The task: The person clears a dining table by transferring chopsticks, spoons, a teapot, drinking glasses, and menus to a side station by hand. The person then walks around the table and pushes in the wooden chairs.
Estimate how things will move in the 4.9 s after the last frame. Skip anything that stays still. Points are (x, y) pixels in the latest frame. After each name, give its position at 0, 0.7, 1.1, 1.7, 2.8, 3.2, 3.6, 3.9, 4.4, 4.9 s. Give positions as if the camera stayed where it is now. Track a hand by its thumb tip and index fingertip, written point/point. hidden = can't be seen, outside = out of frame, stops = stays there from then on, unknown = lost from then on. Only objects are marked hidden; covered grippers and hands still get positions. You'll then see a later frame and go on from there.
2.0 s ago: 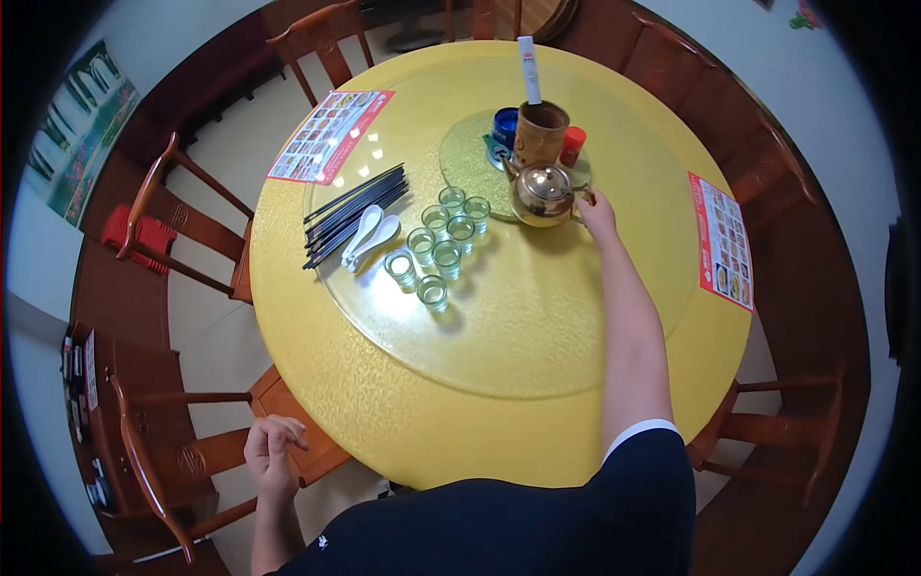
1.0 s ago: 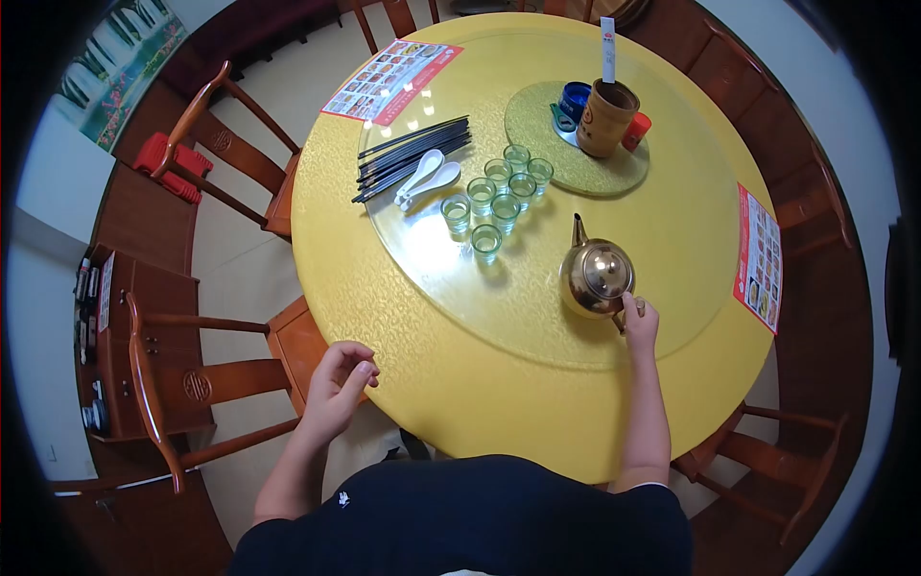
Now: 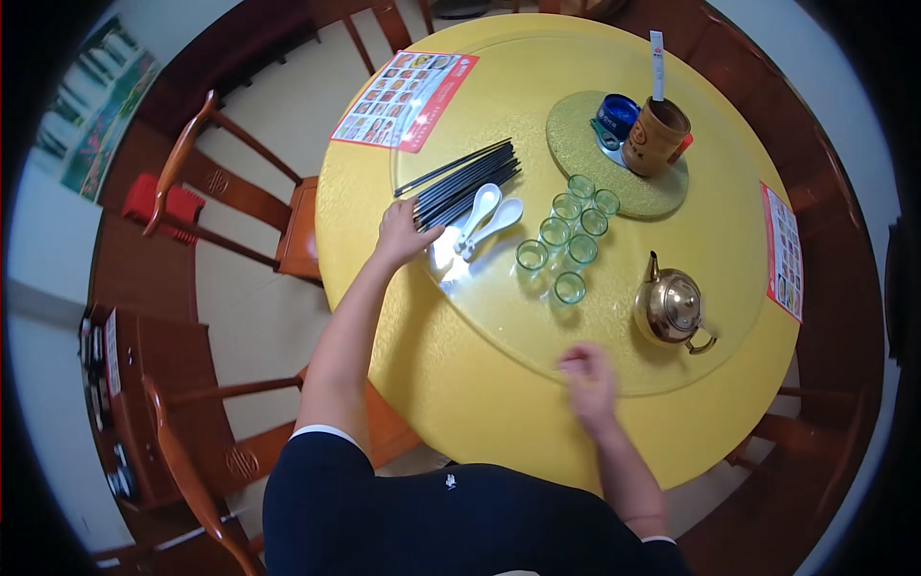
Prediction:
bundle of black chopsticks: (460, 184) (443, 177) (435, 184) (430, 192) (407, 225) (296, 474) outside outside (144, 541) (108, 474)
stack of white spoons: (488, 219) (479, 195) (467, 200) (458, 219) (533, 396) (522, 474) (347, 523) (183, 537) (125, 476) (105, 439)
left hand: (440, 231)/(415, 199) (439, 220)/(429, 168) (413, 242)/(416, 188) (403, 238)/(413, 190) (384, 284)/(378, 272) (365, 499)/(346, 477) outside outside (171, 541)/(168, 539) (123, 471)/(124, 472)
right hand: (565, 365)/(571, 348) (461, 221)/(508, 187) (470, 231)/(512, 199) (461, 255)/(501, 218) (523, 416)/(562, 369) (521, 488)/(538, 439) (383, 514)/(357, 477) (216, 528)/(193, 511) (144, 473)/(130, 455) (116, 433)/(108, 422)

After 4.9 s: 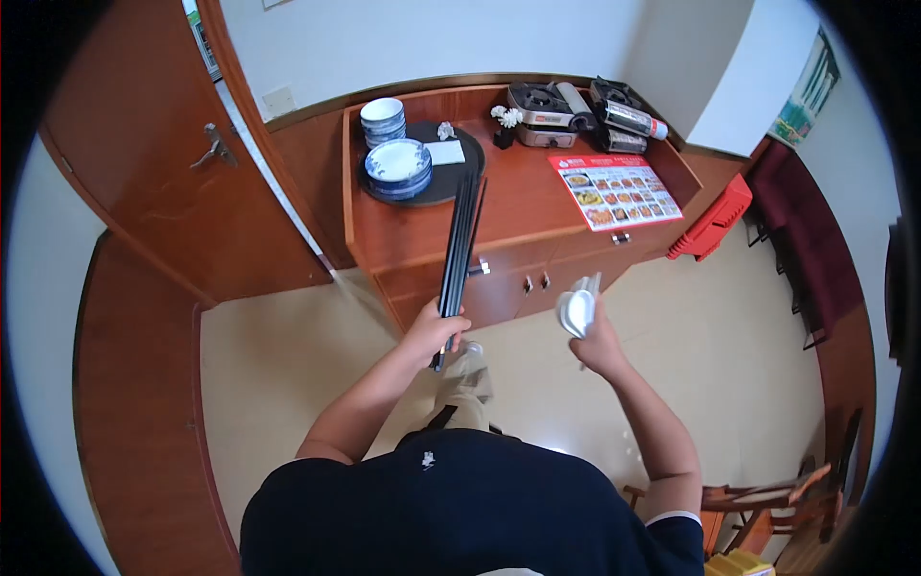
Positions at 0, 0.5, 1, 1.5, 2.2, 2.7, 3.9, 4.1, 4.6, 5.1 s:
bundle of black chopsticks: (458, 266) (452, 146) (451, 142) (453, 140) (487, 129) hidden hidden hidden hidden hidden
stack of white spoons: (578, 310) (482, 140) (464, 135) (467, 136) (504, 123) hidden hidden hidden hidden hidden
left hand: (469, 322)/(461, 311) (465, 186)/(458, 186) (459, 179)/(446, 185) (466, 179)/(438, 178) (556, 202)/(559, 180) (516, 517)/(542, 522) unknown
right hand: (578, 337)/(594, 290) (493, 169)/(499, 153) (473, 162)/(478, 139) (475, 157)/(478, 140) (600, 290)/(614, 284) (435, 573)/(435, 573) unknown

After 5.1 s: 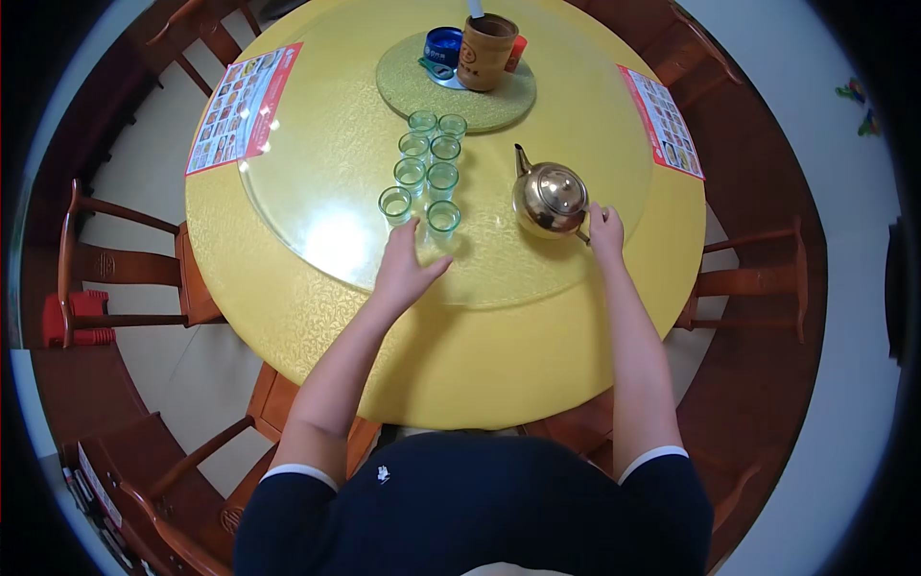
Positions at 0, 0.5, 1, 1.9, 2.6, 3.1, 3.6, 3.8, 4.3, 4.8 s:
brass teapot: (550, 199) (528, 228) (518, 227) stops
brass teapot lid: (555, 190) (540, 220) (545, 225) (670, 353) (674, 351) (673, 351) (666, 343) (665, 340) (672, 342) (674, 343)
small green glass: (443, 220) (437, 218) (446, 225) (522, 214) (535, 216) (552, 220) (426, 260) (423, 263) (429, 256) (429, 256)
small green glass: (396, 206) (396, 206) (396, 206) (396, 206) (396, 206) (396, 206) (396, 206) (396, 206) (396, 206) (382, 181)
left hand: (445, 259)/(415, 221) (455, 231)/(423, 203) (469, 240)/(435, 211) (538, 239)/(525, 194) (535, 235)/(551, 201) (548, 244)/(580, 237) (448, 262)/(407, 251) (443, 268)/(404, 254) (396, 214)/(353, 196) (409, 194)/(375, 171)
right hand: (590, 204)/(594, 221) (573, 233)/(580, 247) (550, 217)/(554, 207) (679, 357)/(673, 348) (683, 354)/(678, 345) (685, 353)/(678, 344) (682, 344)/(673, 335) (682, 341)/(673, 332) (687, 345)/(677, 333) (687, 348)/(679, 337)

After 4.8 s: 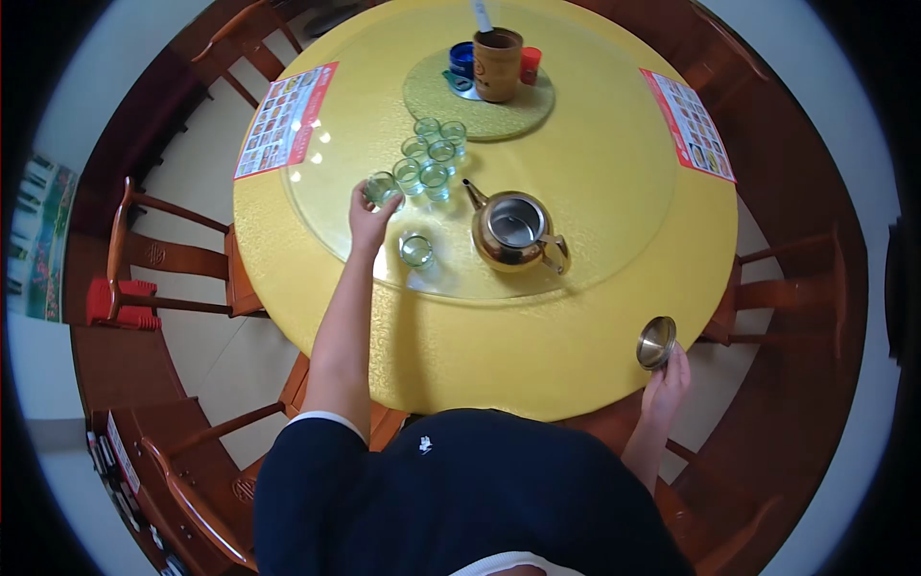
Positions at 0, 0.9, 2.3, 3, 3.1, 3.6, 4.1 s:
small green glass: (381, 189) (505, 212) (505, 205) (373, 241) stops
small green glass: (407, 176) (407, 176) (407, 176) (407, 176) (407, 176) (406, 174) (387, 162)
left hand: (400, 199)/(376, 181) (513, 232)/(499, 190) (500, 221)/(509, 190) (388, 250)/(360, 235) (389, 250)/(359, 231) (415, 193)/(389, 162) (405, 175)/(378, 157)

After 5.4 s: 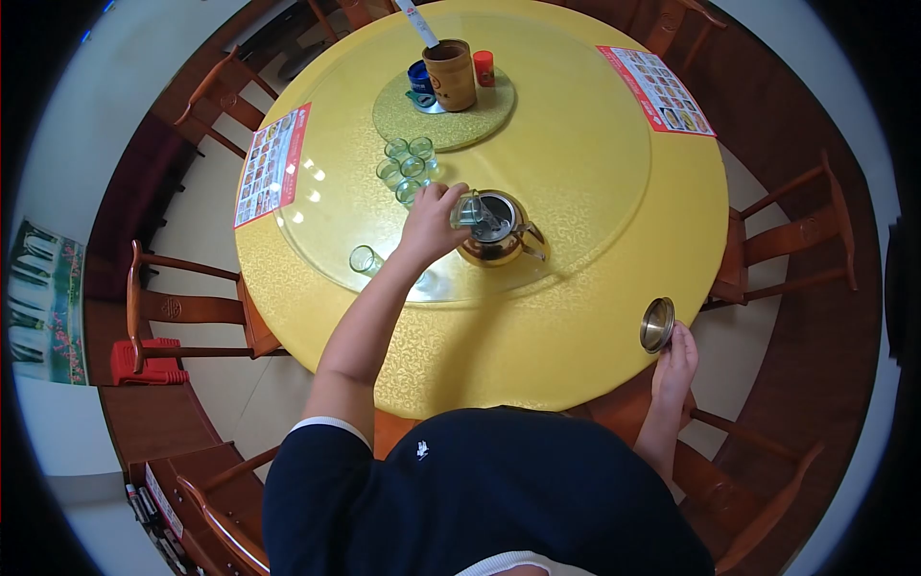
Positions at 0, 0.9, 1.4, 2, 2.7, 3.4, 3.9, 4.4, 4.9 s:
brass teapot lid: hidden (661, 325) (651, 319) (649, 313) (656, 324) (662, 333) (663, 334) (661, 332) (643, 317)
small green glass: (465, 210) (400, 190) (331, 257) stops
small green glass: (410, 194) (410, 194) (410, 194) (409, 194) (394, 179) (463, 209) (474, 198) (442, 185) (331, 229)
left hand: (465, 228)/(465, 191) (419, 207)/(392, 180) (346, 263)/(324, 250) (416, 209)/(385, 189) (419, 192)/(385, 174) (468, 228)/(458, 190) (463, 208)/(486, 186) (446, 206)/(428, 172) (344, 236)/(322, 221)

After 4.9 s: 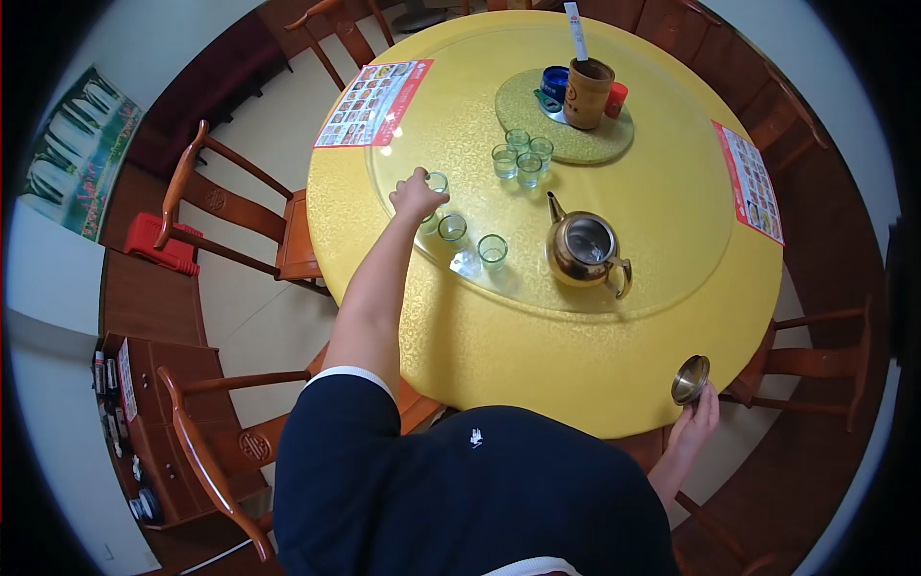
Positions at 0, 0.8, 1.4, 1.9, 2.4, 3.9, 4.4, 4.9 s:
brass teapot lid: (691, 380) (694, 384) (699, 392) (696, 389) (696, 396) (695, 386) (693, 393) (697, 401)
small green glass: (528, 170) (530, 165) (513, 159) (560, 198) (578, 227) (475, 200) stops
left hand: (446, 199)/(427, 176) (546, 182)/(518, 177) (530, 172)/(505, 158) (570, 221)/(558, 179) (575, 244)/(586, 209) (474, 219)/(471, 187) (513, 170)/(484, 146) (511, 169)/(486, 147)
right hand: (711, 389)/(705, 379) (712, 394)/(707, 385) (713, 405)/(710, 395) (713, 399)/(708, 390) (714, 409)/(709, 398) (712, 396)/(707, 388) (710, 404)/(705, 394) (713, 414)/(709, 405)

